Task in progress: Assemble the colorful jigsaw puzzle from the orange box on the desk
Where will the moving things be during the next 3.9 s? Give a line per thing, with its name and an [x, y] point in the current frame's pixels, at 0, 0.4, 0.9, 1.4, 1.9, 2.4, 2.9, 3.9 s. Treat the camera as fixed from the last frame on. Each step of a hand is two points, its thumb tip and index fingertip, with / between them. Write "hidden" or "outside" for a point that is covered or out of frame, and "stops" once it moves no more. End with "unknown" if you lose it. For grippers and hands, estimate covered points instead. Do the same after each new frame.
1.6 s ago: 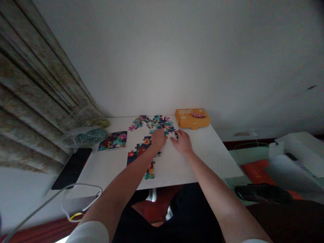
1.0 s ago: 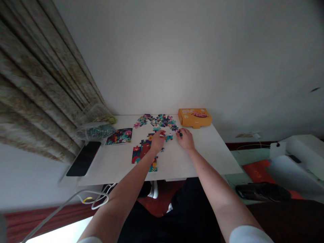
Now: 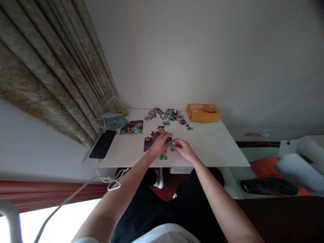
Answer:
left hand: [169, 141]/[173, 136] [165, 154]/[167, 149] [166, 154]/[168, 150] [166, 154]/[168, 150] [166, 154]/[168, 150] [166, 153]/[168, 150] [168, 156]/[171, 148] [165, 118]/[163, 115]
right hand: [172, 145]/[171, 143] [171, 146]/[171, 143] [171, 147]/[169, 145] [170, 150]/[166, 147] [169, 150]/[165, 147] [178, 138]/[175, 137] [175, 138]/[175, 137] [167, 145]/[168, 139]

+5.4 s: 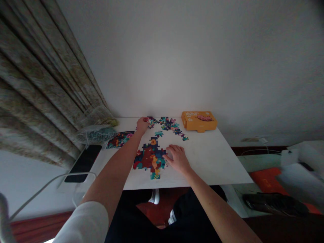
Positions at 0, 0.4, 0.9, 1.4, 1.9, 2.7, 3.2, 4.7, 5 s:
pale green puzzle piece: [147, 121] [145, 121] [146, 142] [141, 134] [143, 133] stops
purple, pink and teal puzzle piece: [185, 138] [185, 138] [185, 138] [185, 138] [187, 139] [179, 154] [179, 153] hidden hidden
left hand: [149, 124]/[148, 119] [147, 122]/[146, 119] [147, 141]/[146, 140] [142, 134]/[142, 133] [143, 135]/[143, 134] [144, 135]/[144, 133] [162, 133]/[161, 129] [141, 127]/[142, 122] [137, 126]/[138, 121]
right hand: [163, 155]/[165, 150] [164, 154]/[165, 150] [170, 150]/[170, 146] [180, 145]/[183, 142] [186, 141]/[189, 135] [177, 157]/[180, 151] [178, 155]/[181, 151] [147, 124]/[148, 120] [148, 125]/[150, 121]

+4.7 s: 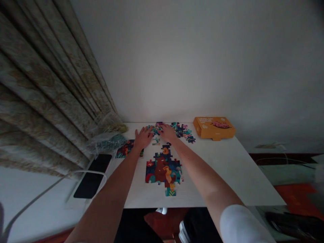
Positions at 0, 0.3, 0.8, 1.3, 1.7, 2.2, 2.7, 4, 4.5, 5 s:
blue leafy corner puzzle piece: hidden hidden hidden hidden [142, 130] [159, 166] [152, 184] [151, 190] stops
left hand: [152, 133]/[152, 127] [148, 132]/[148, 127] [145, 130]/[147, 129] unknown
right hand: [158, 130]/[159, 126] [160, 131]/[161, 127] [162, 153]/[163, 147] [166, 167]/[166, 159] [166, 166]/[166, 159] [166, 168]/[166, 161] [166, 169]/[165, 162] [166, 170]/[165, 162] [166, 169]/[165, 163] [173, 144]/[174, 140]

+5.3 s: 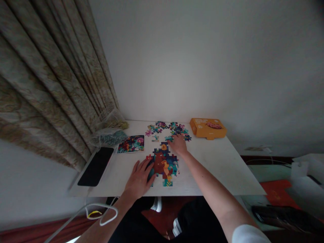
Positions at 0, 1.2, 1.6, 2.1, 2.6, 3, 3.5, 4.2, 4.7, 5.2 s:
dark red puzzle piece: hidden hidden hidden [153, 127] [148, 123] [156, 144] [160, 156] [150, 167] [151, 174] hidden
blue leaf-patterned edge puzzle piece: hidden hidden hidden hidden [184, 137] [189, 136] [169, 159] [166, 169] [159, 179] [158, 181]
left hand: [154, 174]/[154, 164] [153, 136]/[156, 130] [147, 131]/[151, 127] [155, 132]/[155, 127] [152, 125]/[151, 121] [162, 145]/[160, 140] [167, 158]/[165, 152] [151, 168]/[155, 164] [152, 174]/[156, 171] [159, 186]/[164, 179]
right hand: [169, 140]/[172, 136] [182, 138]/[181, 134] [183, 136]/[183, 133] [182, 137]/[183, 134] [182, 136]/[183, 134] [188, 133]/[189, 133] [172, 160]/[170, 154] [171, 170]/[170, 165] [165, 179]/[159, 173] [171, 169]/[168, 164]

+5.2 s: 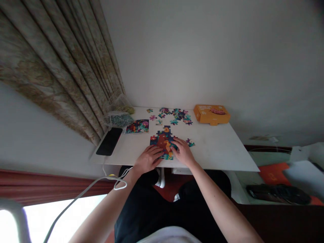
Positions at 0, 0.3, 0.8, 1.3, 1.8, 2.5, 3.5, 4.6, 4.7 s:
left hand: [161, 159]/[165, 154] [160, 160]/[165, 155] [161, 160]/[165, 156] [169, 140]/[171, 135] [170, 141]/[170, 134] [170, 141]/[169, 134] [169, 133]/[169, 130] [159, 115]/[159, 113] [162, 118]/[162, 115]
right hand: [172, 147]/[169, 143] [170, 149]/[168, 144] [170, 149]/[168, 144] [174, 145]/[171, 143] [181, 136]/[179, 136] [172, 115]/[171, 111] [181, 118]/[183, 116] stops

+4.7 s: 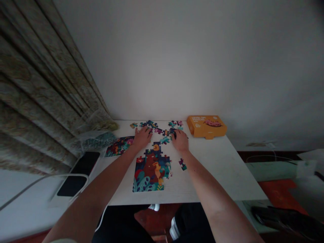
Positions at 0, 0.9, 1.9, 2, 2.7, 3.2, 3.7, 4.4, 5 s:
teal and navy puzzle piece: hidden [175, 135] [183, 140] stops
left hand: [151, 133]/[151, 129] [163, 144]/[163, 138] [163, 145]/[164, 139] [163, 145]/[164, 139] [164, 143]/[165, 138] [161, 135]/[162, 130] [174, 141]/[175, 138] [169, 134]/[170, 129] [164, 148]/[164, 141]
right hand: [173, 134]/[173, 131] [176, 134]/[175, 130] [180, 140]/[181, 136] [180, 143]/[182, 138] [187, 140]/[187, 139] [184, 140]/[186, 138] stops

